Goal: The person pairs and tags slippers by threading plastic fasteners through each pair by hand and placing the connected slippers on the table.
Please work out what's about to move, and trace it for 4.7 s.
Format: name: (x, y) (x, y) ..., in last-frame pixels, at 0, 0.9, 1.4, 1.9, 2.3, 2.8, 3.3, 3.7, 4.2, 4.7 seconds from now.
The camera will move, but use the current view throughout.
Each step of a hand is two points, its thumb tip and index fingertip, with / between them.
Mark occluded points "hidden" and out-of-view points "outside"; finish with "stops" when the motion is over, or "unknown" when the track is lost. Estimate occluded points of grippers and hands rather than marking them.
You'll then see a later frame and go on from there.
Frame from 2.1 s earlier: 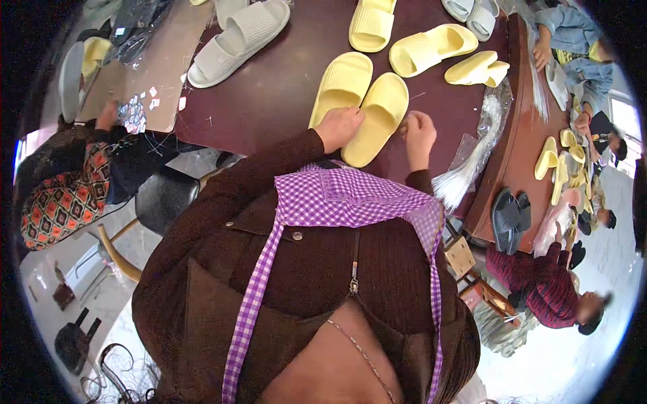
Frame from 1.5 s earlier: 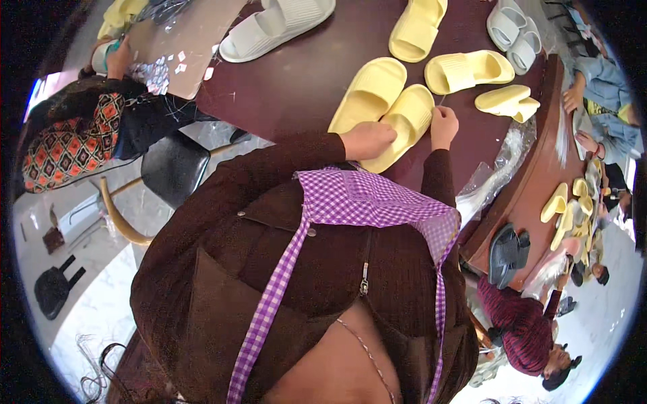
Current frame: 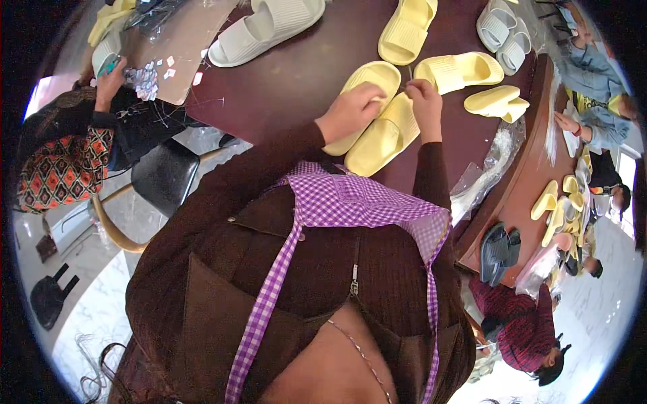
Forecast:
yellow slipper: (362, 103) (348, 125) (347, 129) (346, 131) (346, 130) (347, 117) (347, 117) (347, 117) (347, 117) (328, 42)
yellow slipper: (386, 135) (390, 147) (387, 155) (387, 156) (384, 158) (381, 142) (381, 142) (381, 142) (381, 142) (342, 77)
thin plastic fastener: (409, 77) (414, 96) (409, 103) (410, 107) (414, 115) (401, 87) (401, 87) (401, 87) (401, 87) hidden
left hand: (378, 108)/(382, 99) (406, 100)/(408, 98) (403, 105)/(409, 105) (403, 110)/(408, 112) (404, 114)/(407, 115) (373, 95)/(383, 51) unknown
right hand: (411, 87)/(409, 83) (425, 109)/(422, 103) (413, 121)/(414, 114) (414, 124)/(413, 118) (414, 125)/(412, 121) (425, 125)/(426, 118) (436, 149)/(432, 133) unknown

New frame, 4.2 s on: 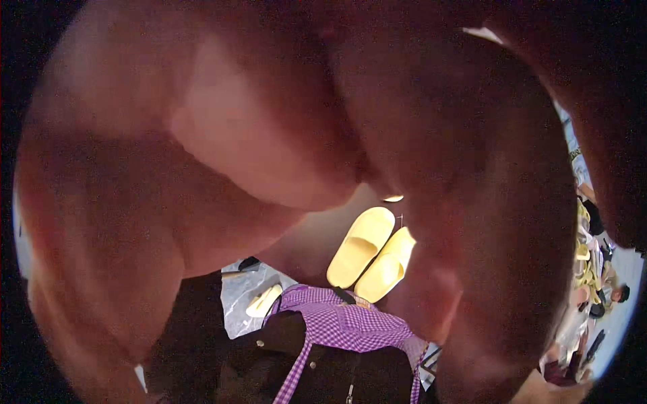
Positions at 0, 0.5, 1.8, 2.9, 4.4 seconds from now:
yellow slipper: (360, 246) (345, 208) (541, 264) stops
yellow slipper: (386, 266) (358, 243) (558, 289) stops
grey ribbed slipper: (299, 217) (299, 217) (284, 178) (345, 210) (309, 177)
grey ribbed slipper: hidden hidden (289, 187) (352, 223) (350, 196)
left hand: (318, 102)/(365, 13) (247, 29)/outside (262, 196)/(259, 196) (303, 212)/(300, 200) (281, 183)/(282, 172)
right hand: outside (219, 222)/(243, 229) (477, 269)/(476, 264) (399, 239)/(391, 233) (380, 264)/(383, 263)

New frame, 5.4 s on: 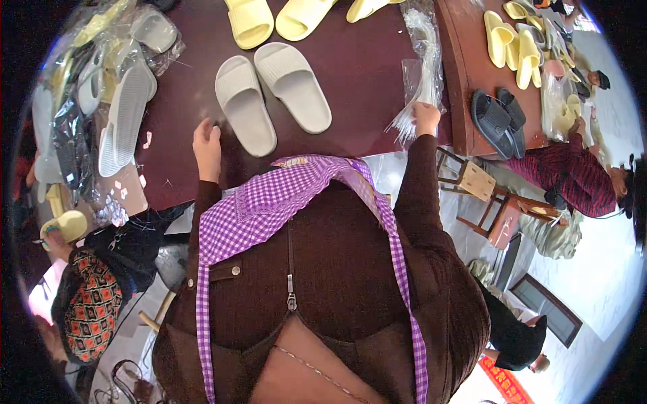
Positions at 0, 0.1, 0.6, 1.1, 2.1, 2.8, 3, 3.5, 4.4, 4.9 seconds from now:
grey ribbed slipper: (246, 105) (246, 105) (246, 105) (246, 105) (246, 105) (246, 105) (246, 105) (246, 105) (232, 102) (237, 101)
grey ribbed slipper: (293, 87) (293, 87) (293, 87) (293, 87) (293, 87) (293, 87) (293, 87) (293, 87) (282, 80) (277, 79)
clear bag of white plastic fasteners: (425, 76) (423, 75) (414, 84) (414, 84) (410, 64) (413, 56) (400, 53) stops
thin plastic fastener: hidden hidden (379, 107) (359, 98) (361, 104) (236, 128) (254, 122) (264, 119) hidden hidden
left hand: (216, 127)/(210, 119) (215, 127)/(210, 120) (214, 122)/(210, 114) (327, 118)/(336, 107) (342, 109)/(344, 111) (215, 122)/(218, 118) (225, 118)/(229, 116) (259, 119)/(263, 120) (251, 120)/(248, 120) (249, 112)/(244, 110)
right hand: (415, 102)/(416, 105) (414, 103)/(413, 105) (370, 128)/(368, 128) (347, 117)/(346, 119) (405, 88)/(413, 75) (419, 71)/(423, 63) (361, 73)/(359, 65) (271, 87)/(268, 86) (282, 83)/(282, 74) (303, 83)/(294, 73)

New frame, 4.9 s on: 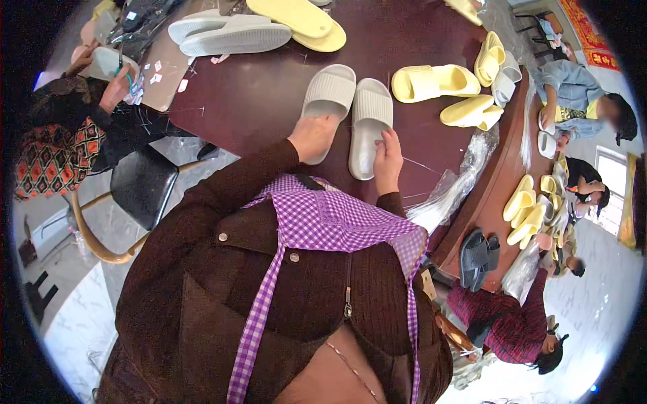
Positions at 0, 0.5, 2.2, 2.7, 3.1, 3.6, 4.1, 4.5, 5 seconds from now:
grey ribbed slipper: (325, 111) (324, 109) (313, 121) (311, 127) (309, 133) (309, 134) (310, 132) (307, 134) (317, 123)
grey ribbed slipper: (371, 127) (369, 126) (351, 146) (353, 150) (350, 160) (350, 158) (350, 156) (352, 160) (353, 140)
thin plastic fastener: hidden hidden (369, 90) (370, 102) (369, 111) (369, 112) (369, 114) (370, 118) hidden
left hand: (330, 130)/(328, 125) (332, 125)/(332, 121) (360, 99)/(364, 94) (361, 101)/(365, 104) (361, 108)/(367, 107) (362, 111)/(365, 109) (361, 115)/(365, 114) (364, 123)/(366, 122) (254, 49)/(244, 32)
right hand: (384, 145)/(385, 133) (397, 98)/(399, 97) (374, 92)/(372, 90) (381, 115)/(381, 111) (371, 122)/(374, 116) (372, 122)/(374, 117) (374, 122)/(375, 117) (377, 123)/(376, 118) (351, 143)/(354, 139)

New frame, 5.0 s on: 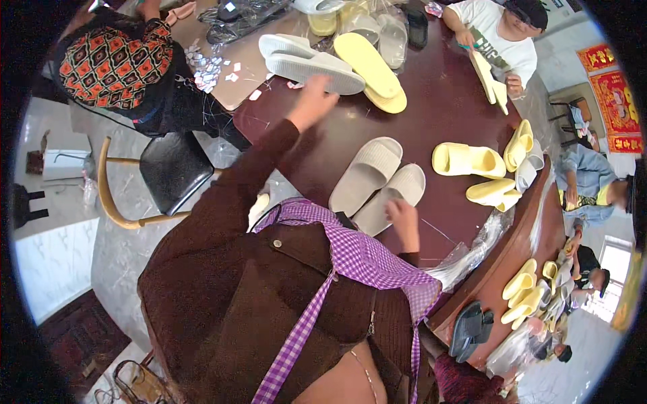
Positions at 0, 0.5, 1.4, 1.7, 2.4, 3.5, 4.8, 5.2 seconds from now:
grey ribbed slipper: (365, 176) (383, 190) (531, 270) stops
grey ribbed slipper: (391, 199) (417, 197) (528, 308) stops
grey ribbed slipper: (315, 73) (326, 94) (417, 194) (397, 167) (396, 158) (375, 164) stops
grey ribbed slipper: (295, 50) (315, 70) (436, 159) (431, 163) (401, 179) (403, 196) stops
left hand: (334, 94)/(331, 77) (316, 95)/(315, 80) (394, 180)/(413, 170) (387, 149)/(403, 143) (364, 124)/(374, 129) (391, 119)/(397, 112) (326, 166)/(327, 160) (441, 224)/(442, 223)
right hand: (389, 201)/(392, 199) (403, 197)/(408, 201) (451, 175)/(437, 160) (440, 175)/(430, 163) (413, 214)/(414, 205) (428, 204)/(432, 200) (448, 247)/(449, 246) (447, 236)/(449, 235)

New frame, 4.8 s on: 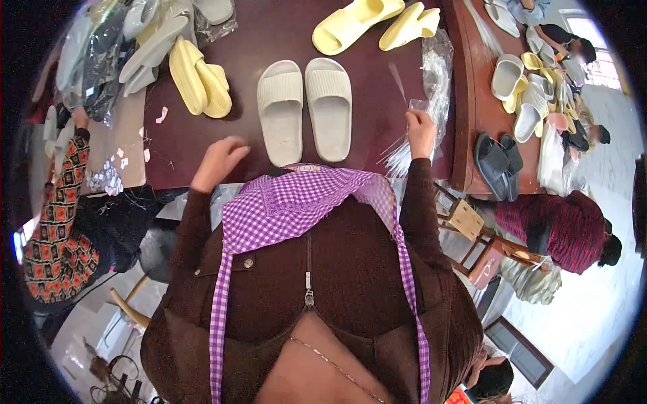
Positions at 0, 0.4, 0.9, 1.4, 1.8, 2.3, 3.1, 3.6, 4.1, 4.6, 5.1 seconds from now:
clear bag of white plastic fasteners: (430, 106) (430, 106) (430, 106) (428, 100) (424, 97) (434, 90) (426, 87) stops
thin plastic fastener: (399, 85) (386, 86) (398, 86) (394, 87) (362, 108) (291, 118) hidden hidden hidden hidden hidden
thin plastic fastener: hidden hidden hidden hidden hidden hidden (370, 94) (359, 80) (350, 70) (343, 62) (342, 62)
left hand: (247, 149)/(244, 143) (382, 103)/(384, 100) (392, 101)/(394, 99) (394, 106)/(398, 107) (362, 122)/(366, 124) (287, 113)/(293, 115) (301, 148)/(297, 146) (307, 137)/(305, 137) (306, 121)/(305, 121) (311, 125)/(310, 123) (322, 136)/(320, 133)
right hand: (409, 113)/(410, 111) (400, 105)/(401, 102) (395, 108)/(396, 104) (419, 115)/(429, 105) (425, 101)/(429, 93) (428, 90)/(433, 83) (370, 114)/(367, 120) (334, 104)/(340, 106) (342, 118)/(344, 101) (345, 67)/(349, 67) (340, 65)/(344, 63)

